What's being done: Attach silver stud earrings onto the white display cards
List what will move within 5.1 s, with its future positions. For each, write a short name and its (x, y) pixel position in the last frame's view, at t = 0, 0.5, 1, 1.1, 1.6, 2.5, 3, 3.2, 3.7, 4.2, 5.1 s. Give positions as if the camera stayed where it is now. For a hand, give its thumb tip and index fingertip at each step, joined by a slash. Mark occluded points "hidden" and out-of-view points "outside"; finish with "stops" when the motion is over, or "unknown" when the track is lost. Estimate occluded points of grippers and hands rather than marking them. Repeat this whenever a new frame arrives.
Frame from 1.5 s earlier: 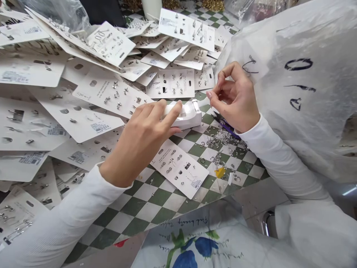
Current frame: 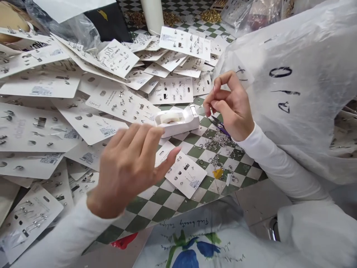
white earring display card: (182, 170) (178, 168) (181, 159) (178, 152) (174, 164) (175, 172) (175, 172) (175, 171) stops
piece of clear tape: (201, 110) (180, 146) hidden hidden hidden (179, 152) (182, 154) (182, 154) (178, 151) (180, 162) hidden
left hand: (175, 147)/(167, 132) (180, 172)/(167, 150) (189, 173)/(176, 144) (181, 160)/(176, 144) (182, 159)/(181, 151) (185, 166)/(171, 142) (183, 164)/(182, 154) (183, 164)/(183, 156) (188, 169)/(178, 151) (191, 172)/(189, 161) (192, 170)/(189, 163)
right hand: (212, 102)/(218, 96) (183, 150)/(177, 134) (187, 146)/(198, 110) (188, 145)/(203, 111) (188, 146)/(194, 128) (188, 150)/(195, 146) (188, 150)/(196, 150) (187, 149)/(196, 147) (188, 153)/(191, 150) (192, 161)/(192, 158) (191, 159)/(186, 162)

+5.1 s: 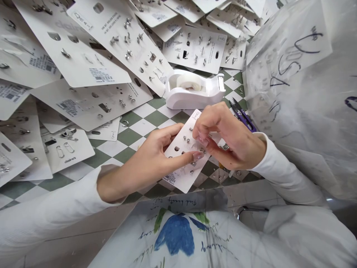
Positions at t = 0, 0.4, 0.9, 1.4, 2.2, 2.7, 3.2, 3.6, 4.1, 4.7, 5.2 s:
left hand: (205, 153)/(201, 145) (204, 148)/(207, 141) (205, 151)/(204, 140) (201, 139)/(195, 142) (192, 135)/(196, 146) (203, 148)/(202, 149) (206, 153)/(194, 150) (202, 162)/(202, 159) (203, 159)/(203, 153) (200, 142)/(202, 151) (204, 149)/(201, 149)
right hand: (207, 141)/(207, 143) (209, 144)/(208, 143) (214, 123)/(211, 119) (207, 146)/(211, 149) (208, 138)/(200, 147) (204, 136)/(197, 148) (206, 134)/(197, 146) (207, 141)/(200, 149) (207, 140)/(202, 151) (211, 134)/(199, 147) (197, 142)/(197, 150)

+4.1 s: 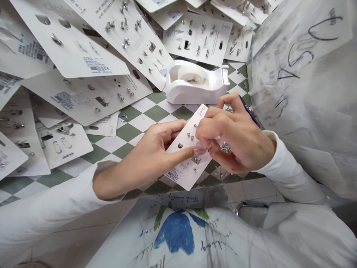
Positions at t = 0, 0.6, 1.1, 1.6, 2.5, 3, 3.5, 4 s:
left hand: (205, 156)/(205, 150) (202, 138)/(204, 147) (206, 145)/(203, 146) (204, 145)/(195, 146) (203, 145)/(199, 141) (204, 145)/(200, 136) (201, 147)/(200, 138) (199, 144)/(196, 144)
right hand: (209, 136)/(204, 147) (214, 130)/(201, 143) (199, 138)/(198, 147) (210, 131)/(191, 137) (201, 135)/(208, 142) (201, 136)/(208, 143) (201, 135)/(207, 143) (200, 131)/(204, 138)

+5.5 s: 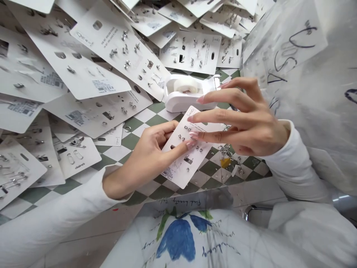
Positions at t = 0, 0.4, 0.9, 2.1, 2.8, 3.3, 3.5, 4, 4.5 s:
white earring display card: (184, 147) (184, 152) (185, 149) (175, 125) stops
left hand: (202, 144)/(197, 137) (203, 151)/(197, 137) (201, 148)/(198, 137) (174, 124)/(192, 118) (176, 125)/(191, 119) (176, 125)/(193, 119) (177, 126)/(184, 127) (179, 127)/(174, 135) (178, 127)/(169, 136)
right hand: (198, 138)/(205, 135) (214, 130)/(200, 141) (211, 127)/(190, 144) (217, 71)/(219, 85) (224, 74)/(232, 65) (227, 77)/(258, 67) (228, 77)/(261, 66) (227, 78)/(261, 68) (229, 80)/(260, 69)

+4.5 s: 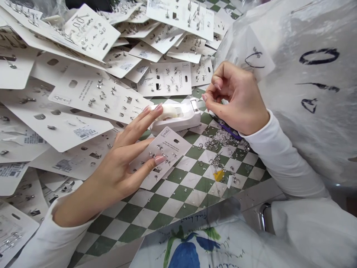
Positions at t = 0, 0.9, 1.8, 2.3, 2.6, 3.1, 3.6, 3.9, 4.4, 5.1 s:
white earring display card: (160, 156) (118, 134) (157, 129) (161, 126) (165, 125) (169, 126) (169, 128) (170, 128) (161, 128) (170, 131)
piece of clear tape: (201, 103) (202, 105) (175, 129) (165, 149) (163, 150) (163, 152) (163, 153) (164, 153) hidden hidden
left hand: (162, 156)/(155, 166) (122, 134)/(122, 131) (176, 158)/(165, 142) (186, 171)/(166, 157) (176, 161)/(167, 146) (176, 160)/(170, 142) (178, 156)/(170, 149) (175, 157)/(169, 145) (172, 158)/(156, 177) (172, 156)/(167, 154)
right hand: (202, 102)/(224, 92) (215, 87)/(234, 79) (184, 133)/(193, 125) (176, 149)/(180, 158) (171, 150)/(178, 162) (172, 151)/(178, 162) (174, 151)/(177, 164) (172, 150)/(173, 162) (172, 146)/(160, 159) (176, 146)/(157, 127)

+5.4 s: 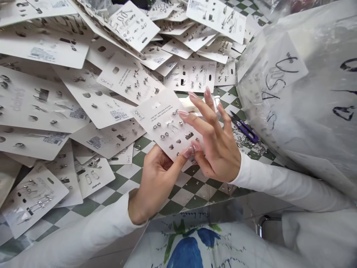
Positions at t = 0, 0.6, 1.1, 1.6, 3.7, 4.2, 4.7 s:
white earring display card: (170, 128) (168, 128) (182, 128) (188, 123) (14, 29) stops
white tape dispenser: (192, 106) (192, 106) (192, 106) (192, 106) (192, 106) (200, 112) (213, 114)
left hand: (193, 148)/(187, 152) (190, 145)/(169, 161) (201, 156)/(189, 142) (194, 161)/(196, 135) unknown
right hand: (199, 139)/(182, 118) (231, 98)/(223, 84) (199, 138)/(211, 141) (186, 176)/(191, 167) unknown

